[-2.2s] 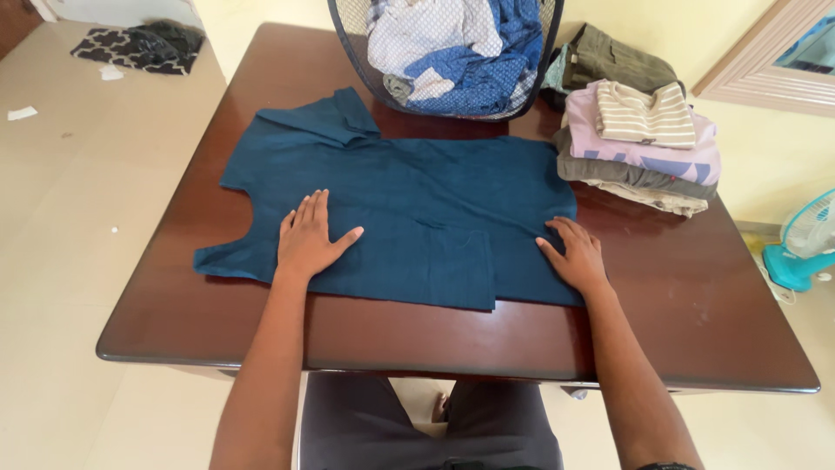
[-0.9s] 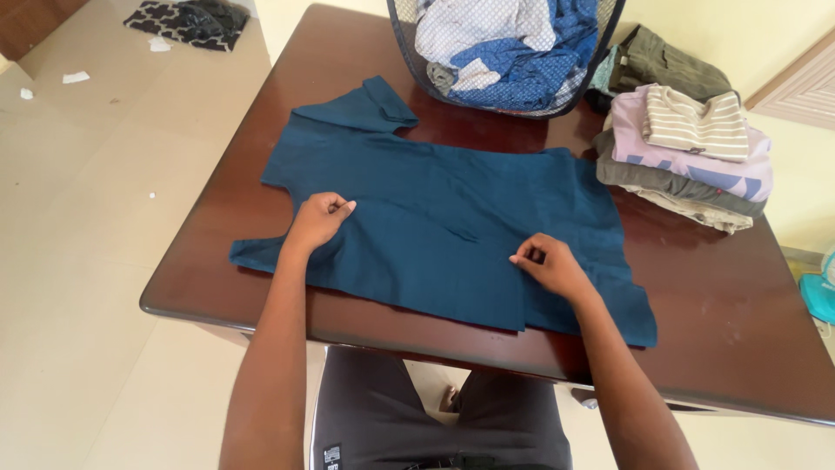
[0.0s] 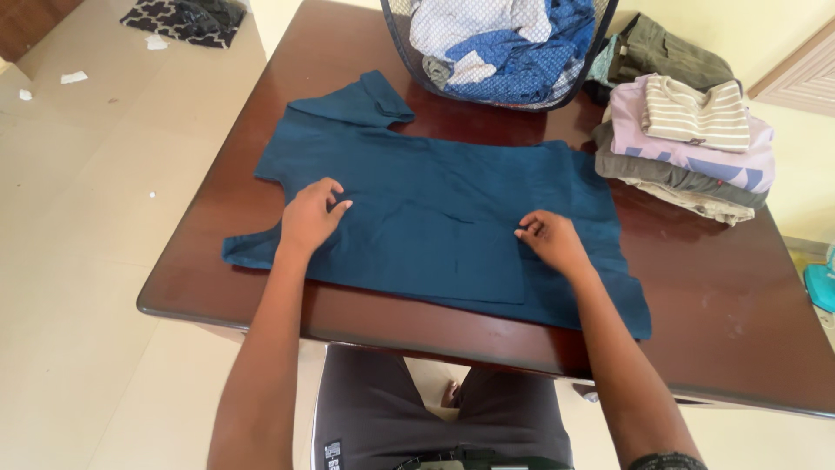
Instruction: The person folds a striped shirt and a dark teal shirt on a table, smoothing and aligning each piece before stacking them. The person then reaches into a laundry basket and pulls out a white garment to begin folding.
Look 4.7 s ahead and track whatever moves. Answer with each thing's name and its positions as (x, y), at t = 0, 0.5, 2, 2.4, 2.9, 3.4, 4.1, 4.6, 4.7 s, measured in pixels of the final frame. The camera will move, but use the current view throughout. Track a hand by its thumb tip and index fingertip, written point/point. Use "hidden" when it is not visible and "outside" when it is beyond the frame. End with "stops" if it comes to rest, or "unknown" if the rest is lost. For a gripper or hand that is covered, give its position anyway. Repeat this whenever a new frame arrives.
dark teal shirt: (434, 219) (435, 225) (437, 223) (437, 223) (441, 211) (435, 211) (434, 239) (436, 252) (436, 254)
left hand: (350, 205)/(340, 195) (415, 298)/(415, 286) (380, 250)/(365, 253) (389, 159)/(393, 145) (403, 148)/(403, 131) (367, 136)/(364, 135) (330, 191)/(332, 191) (330, 206)/(329, 202) (331, 217)/(330, 210)
right hand: (515, 233)/(522, 224) (501, 309)/(501, 287) (584, 240)/(586, 243) (568, 185)/(569, 148) (552, 175)/(555, 152) (571, 177)/(579, 164) (587, 236)/(589, 224) (604, 255)/(605, 243) (610, 262)/(608, 247)

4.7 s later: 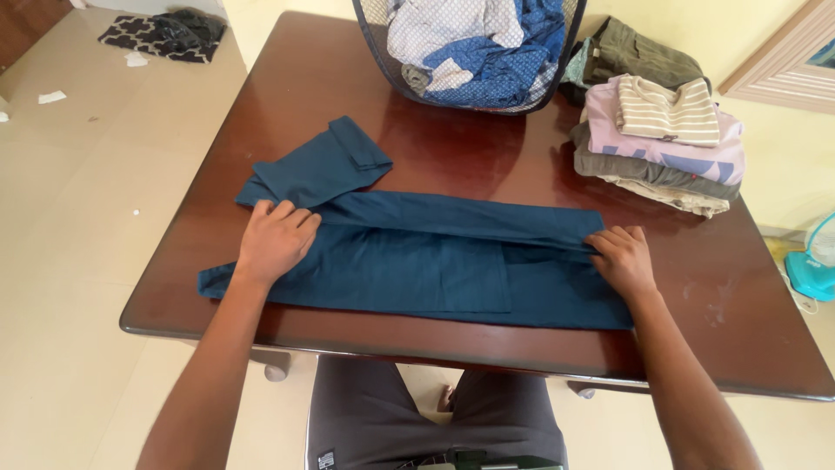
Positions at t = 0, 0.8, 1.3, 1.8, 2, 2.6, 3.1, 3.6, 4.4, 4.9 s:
dark teal shirt: (417, 255) (420, 256) (422, 253) (417, 254) (414, 252) (417, 244) (383, 231) (384, 229) (395, 244) (398, 244)
left hand: (315, 224)/(314, 218) (267, 190)/(248, 183) (261, 192)/(255, 193) (234, 187)/(241, 169) (248, 183)/(249, 166) (267, 185)/(256, 167) (266, 187)/(249, 164) (269, 185)/(244, 160) (267, 181)/(250, 168) (288, 186)/(270, 202)
right hand: (592, 257)/(589, 242) (514, 249)/(516, 223) (501, 256)/(505, 231) (501, 254)/(504, 230) (503, 254)/(506, 230) (443, 182)/(452, 173) (351, 151)/(350, 126) (388, 108)/(375, 94) (474, 203)/(478, 188) (484, 208)/(475, 200)

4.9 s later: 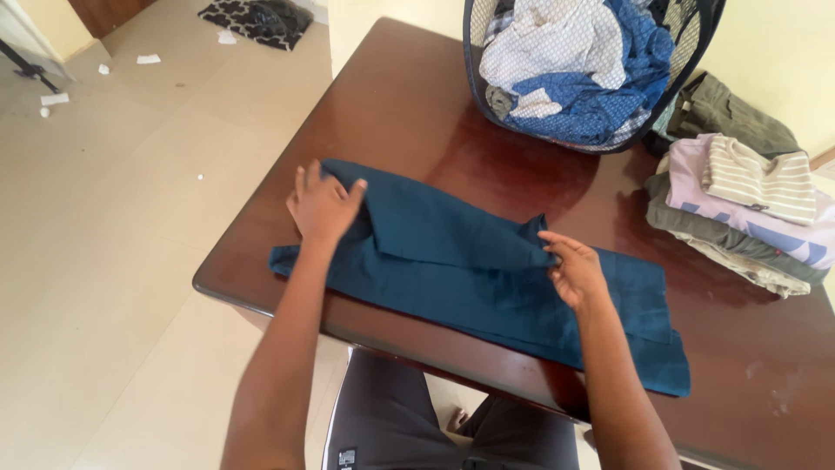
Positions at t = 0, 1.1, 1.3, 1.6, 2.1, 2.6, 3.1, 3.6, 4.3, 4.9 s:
left hand: (363, 185)/(342, 197) (371, 225)/(360, 241) (369, 221)/(357, 225) (322, 220)/(312, 209) (267, 209)/(266, 202) (444, 263)/(417, 200) (556, 311)/(549, 254) (552, 317)/(547, 265) (552, 314)/(547, 265) (548, 323)/(545, 269)
right hand: (551, 243)/(543, 233) (541, 258)/(551, 253) (547, 264)/(554, 247) (544, 258)/(550, 230) (496, 276)/(503, 244) (601, 294)/(629, 279) (674, 327)/(691, 332) (666, 274)/(671, 281) (661, 242)/(666, 255) (611, 311)/(632, 279)

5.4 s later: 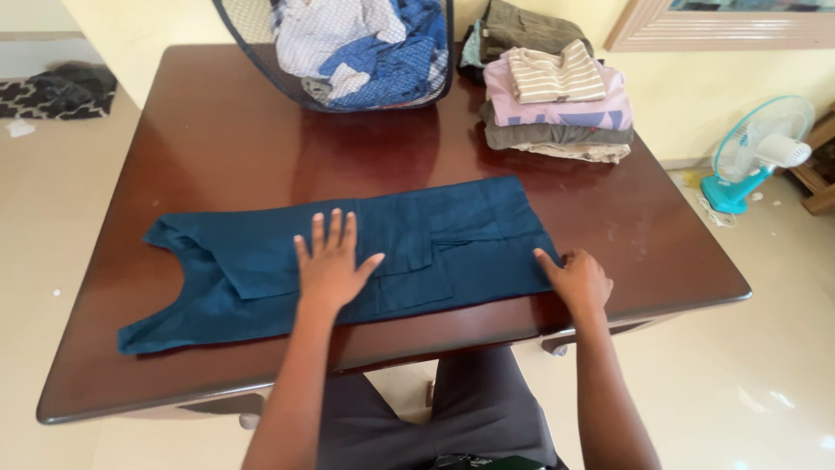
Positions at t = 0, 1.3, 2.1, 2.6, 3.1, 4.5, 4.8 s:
dark teal shirt: (359, 255) (349, 254) (347, 256) (321, 261) (293, 269) (281, 265) (326, 261)
left hand: (380, 255)/(347, 214) (360, 258)/(329, 224) (357, 262)/(328, 230) (276, 230)/(293, 212) (258, 222)/(281, 217) (282, 291)/(258, 268) (259, 293)/(260, 269)
right hand: (536, 255)/(565, 258) (523, 236)/(519, 229) (524, 216)/(508, 207) (352, 220)/(355, 212) (330, 237)/(332, 227) (363, 299)/(346, 284) (431, 254)/(406, 237)

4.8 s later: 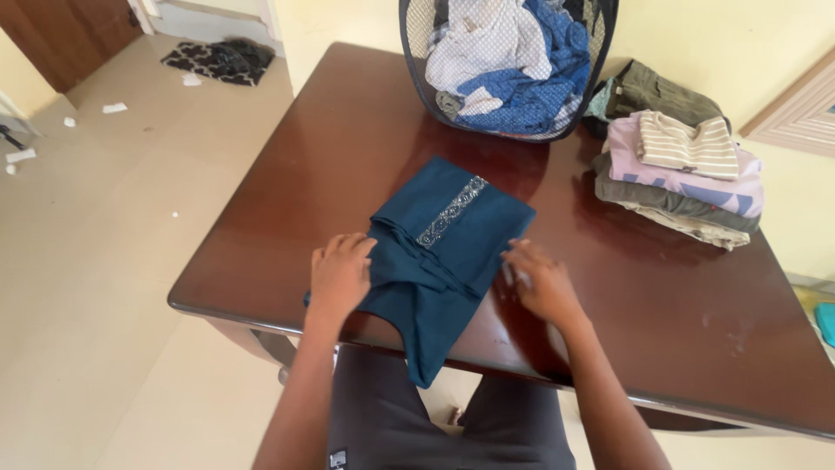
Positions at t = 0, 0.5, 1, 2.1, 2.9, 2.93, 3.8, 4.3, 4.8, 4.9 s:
dark teal shirt: (428, 255) (440, 260) (443, 260) (448, 250) (451, 252) (449, 253) (455, 255) (451, 254) stops
left hand: (367, 262)/(373, 242) (369, 294)/(380, 284) (373, 361)/(380, 312) (397, 242)/(386, 236) (394, 210)/(389, 208) (395, 208)/(390, 208) (391, 265)/(379, 269) (379, 268)/(373, 263) (402, 266)/(390, 274) (397, 263)/(385, 272)
right hand: (523, 280)/(504, 257) (504, 335)/(491, 307) (507, 352)/(485, 322) (532, 262)/(509, 269) (508, 222)/(500, 218) (504, 222)/(497, 221) (517, 257)/(530, 249) (517, 274)/(519, 275) (515, 270)/(514, 276) (513, 270)/(511, 277)

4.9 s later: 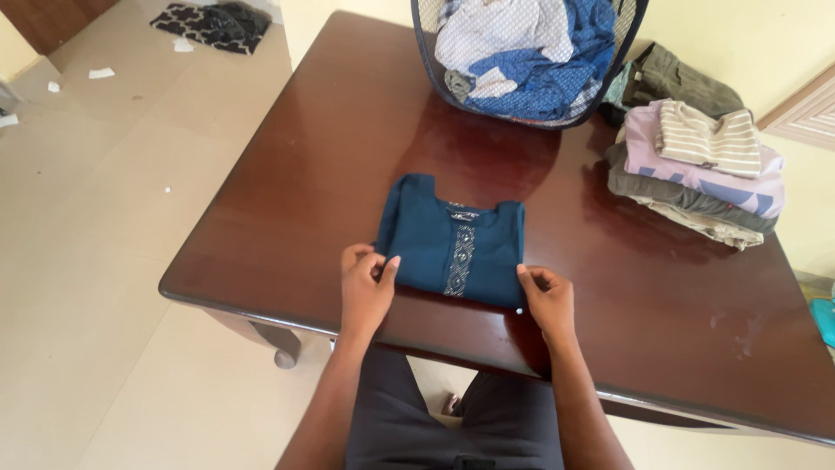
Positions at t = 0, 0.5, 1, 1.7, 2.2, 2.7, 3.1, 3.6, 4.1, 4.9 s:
dark teal shirt: (451, 248) (457, 251) (456, 255) (456, 251) (454, 251) (448, 255) (453, 255) (441, 256) (450, 263) (430, 262)
left hand: (399, 260)/(386, 268) (399, 264)/(394, 280) (414, 286)/(409, 283) (395, 267)/(394, 274) (389, 264)/(388, 273) (377, 259)/(377, 267) (366, 255)/(363, 261) (378, 261)/(368, 263) (380, 269)/(373, 265) (356, 267)/(356, 259)
right hand: (519, 268)/(517, 274) (530, 272)/(526, 278) (523, 277)/(519, 284) (533, 273)/(529, 275) (528, 276)/(525, 276) (517, 291)/(519, 294) (520, 293)/(522, 296) (519, 300)/(511, 294) (516, 293)/(514, 305) (507, 286)/(508, 297)

